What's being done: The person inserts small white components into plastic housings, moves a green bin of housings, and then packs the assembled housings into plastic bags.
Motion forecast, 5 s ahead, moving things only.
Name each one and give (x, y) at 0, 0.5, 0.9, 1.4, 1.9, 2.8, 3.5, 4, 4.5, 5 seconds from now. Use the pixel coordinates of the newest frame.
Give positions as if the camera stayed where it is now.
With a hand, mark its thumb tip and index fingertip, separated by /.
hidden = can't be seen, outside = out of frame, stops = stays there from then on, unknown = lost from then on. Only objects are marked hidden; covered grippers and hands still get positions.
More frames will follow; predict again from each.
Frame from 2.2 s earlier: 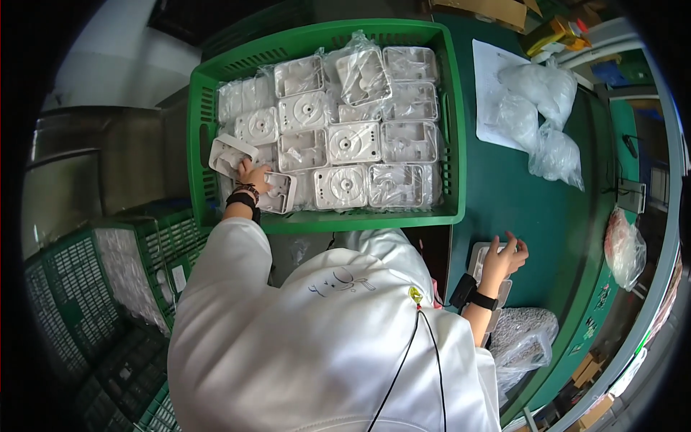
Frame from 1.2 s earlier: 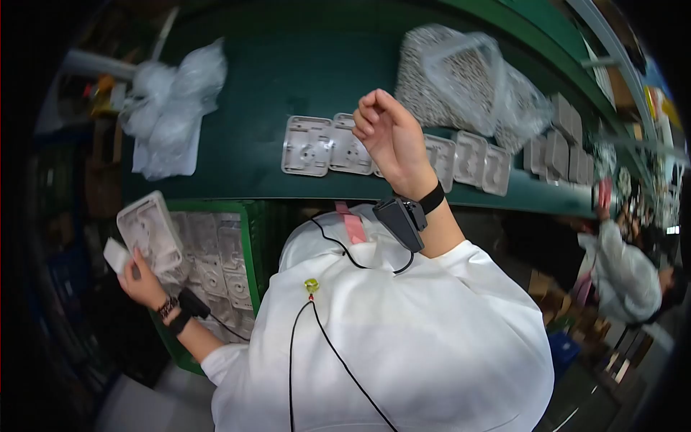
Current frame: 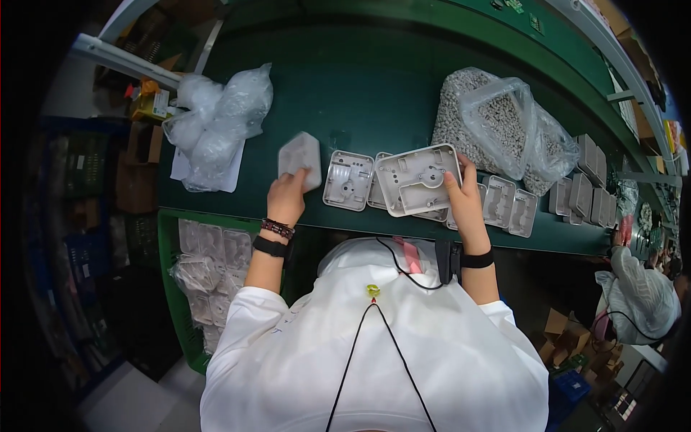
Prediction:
white plastic housing: (299, 161) (307, 165) (320, 196) stops
white plastic housing: (419, 180) (417, 182) (396, 144) (392, 139) (394, 149) stops
white plastic housing: (194, 272) (194, 272) (194, 272) (194, 272) (194, 272) (207, 287) stops
bunch of clear plastic bags: hidden hidden hidden hidden hidden (184, 294) (283, 264) (333, 247) (344, 244) (340, 257)
left hand: (302, 186)/(305, 169) (328, 196)/(322, 183) (341, 222)/(337, 206) (270, 282)/(265, 277) (264, 285)/(260, 280) (171, 299)/(173, 296) (237, 326)/(237, 325) (272, 338)/(276, 339) (245, 338)/(237, 339) (258, 303)/(255, 302)
right hand: (448, 170)/(456, 155) (445, 176)/(454, 161) (415, 153)/(408, 155) (396, 146)/(399, 136) (335, 214)/(334, 207) (351, 158)/(350, 148) (275, 256)/(272, 253) (328, 228)/(328, 227) (338, 230)/(337, 225) (331, 242)/(329, 231)

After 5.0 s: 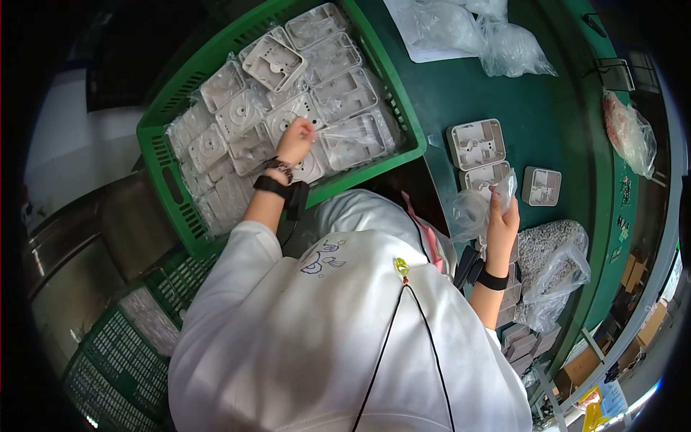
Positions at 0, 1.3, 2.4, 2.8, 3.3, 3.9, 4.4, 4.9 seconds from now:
bunch of clear plastic bags: (480, 207) (487, 201) (496, 204) (482, 179) (461, 176) (459, 186) (467, 178) (421, 153)
left hand: (313, 133)/(310, 130) (454, 147)/(450, 147) (362, 34)/(364, 41) (491, 142)/(493, 136) (319, 120)/(303, 98) (320, 121)/(316, 95) (316, 106)/(311, 103) (316, 81)/(311, 80)
right hand: (496, 194)/(496, 183) (487, 202)/(495, 188) (516, 201)/(515, 199) (468, 152)/(485, 133) (487, 183)/(493, 179) (488, 193)/(495, 185) (493, 187)/(499, 182) (438, 153)/(450, 139)

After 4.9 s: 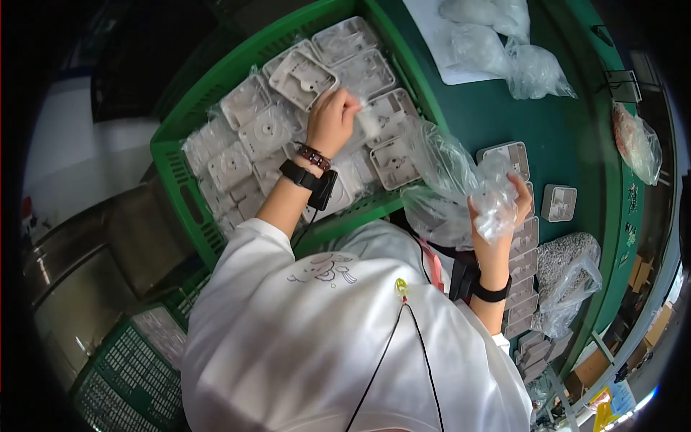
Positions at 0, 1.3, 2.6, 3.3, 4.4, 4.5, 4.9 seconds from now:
white plastic housing: hidden (283, 167) (312, 144) stops
white plastic housing: (230, 167) (230, 167) (230, 167) (222, 165) (208, 169) (210, 184) (218, 188)
bunch of clear plastic bags: (462, 194) (313, 223) (317, 260) (369, 225) (374, 223) (379, 224) (371, 224)
left hand: (346, 106)/(341, 105) (272, 178)/(274, 176) (299, 264)/(302, 251) (177, 181)/(179, 184) (228, 154)/(215, 147) (226, 164)/(215, 158) (231, 139)/(230, 144)
right hand: (477, 195)/(491, 183) (314, 219)/(307, 183) (319, 247)/(308, 229) (388, 211)/(393, 206) (407, 212)/(406, 202) (412, 210)/(412, 204) (405, 209)/(404, 202)

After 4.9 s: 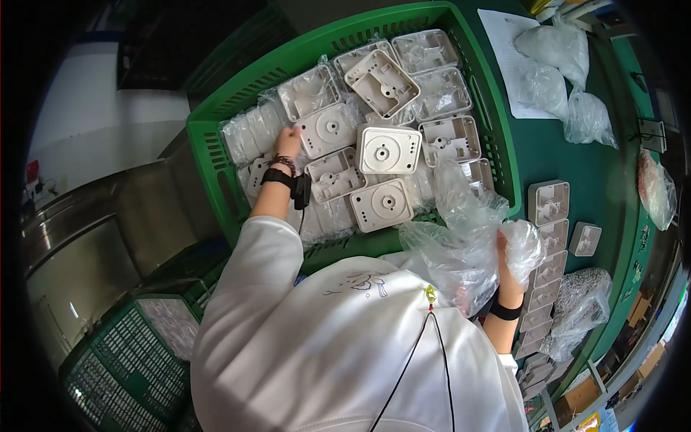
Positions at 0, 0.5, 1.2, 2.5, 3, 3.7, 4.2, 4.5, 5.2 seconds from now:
white plastic housing: (381, 83) (381, 83) (381, 83) (381, 83) (384, 79) (275, 101) (318, 81) (320, 76) (301, 84)
white plastic housing: (326, 130) (301, 138) (309, 134) stops
white plastic housing: (309, 92) (309, 92) (256, 113) stops
bunch of clear plastic bags: (470, 243) (476, 239) (482, 232) (468, 227) (490, 229) (495, 236) (489, 235) (481, 224) (482, 231)
left hand: (299, 130)/(295, 135) (215, 128)/(209, 134) (225, 98)/(221, 103) (434, 170)/(433, 171) (377, 60)/(366, 47) (263, 104)/(253, 101) (290, 90)/(278, 83) (305, 91)/(295, 88) (335, 72)/(334, 66)
right hand: (501, 233)/(503, 227) (505, 237)/(508, 230) (505, 232)/(510, 222) (468, 211)/(486, 174) (510, 229)/(513, 223) (519, 224)/(523, 219) (514, 228)/(518, 222) (501, 214)/(505, 207) (498, 221)/(501, 215)

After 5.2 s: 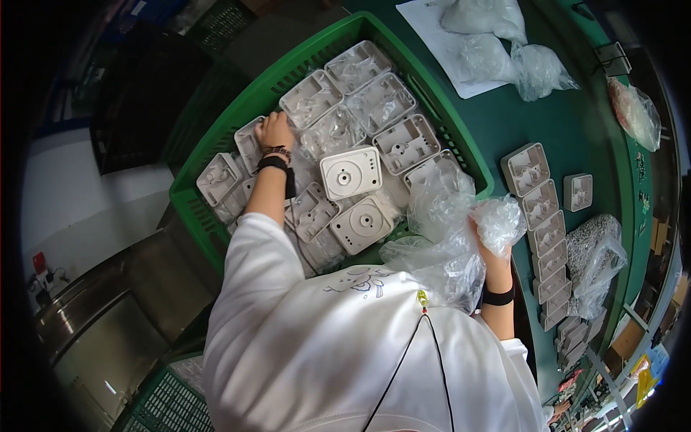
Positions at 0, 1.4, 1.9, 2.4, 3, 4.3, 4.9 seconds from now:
bunch of clear plastic bags: (453, 235) (523, 209) (505, 209) (516, 204) (524, 198) (552, 204) (533, 209)
left hand: (283, 120)/(280, 115) (286, 22)/(285, 26) (351, 109)/(346, 100) (366, 120)/(355, 111) (485, 91)/(476, 92) (378, 48)/(369, 41) outside
right hand: (468, 220)/(468, 214) (543, 206)/(536, 188) (511, 206)/(507, 194) (521, 206)/(521, 189) (528, 190)/(532, 176) (553, 226)/(559, 206) (532, 203)/(535, 186)

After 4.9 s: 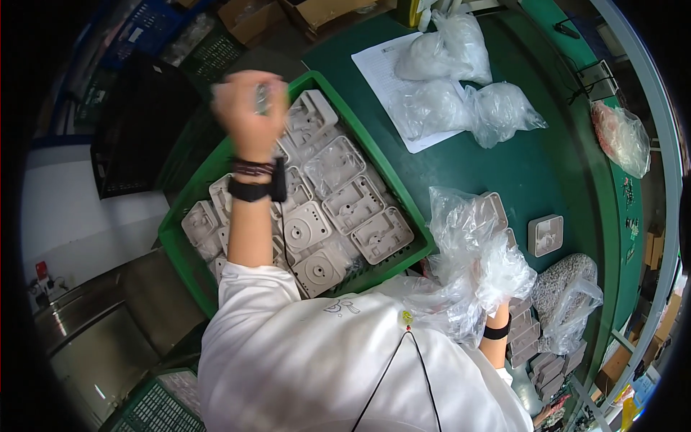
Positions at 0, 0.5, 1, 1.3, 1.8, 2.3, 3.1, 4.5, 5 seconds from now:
bunch of clear plastic bags: (470, 268) (474, 274) (447, 280) (376, 306) (399, 321) (380, 334) (451, 338) (523, 265) (520, 251)
left hand: (276, 88)/(267, 89) (340, 137)/(336, 134) (358, 184)/(354, 183) (403, 370)/(405, 366) (256, 316)/(246, 287) (306, 324)/(310, 302) (474, 262)/(470, 255) (525, 347)/(531, 336) (511, 232)/(528, 223)
right hand: (468, 262)/(473, 245) (472, 285)/(478, 271) (455, 283)/(457, 268) (404, 339)/(406, 324) (431, 335)/(435, 319) (435, 319)/(438, 304) (437, 350)/(433, 334) (531, 220)/(512, 198) (532, 239)/(515, 219)

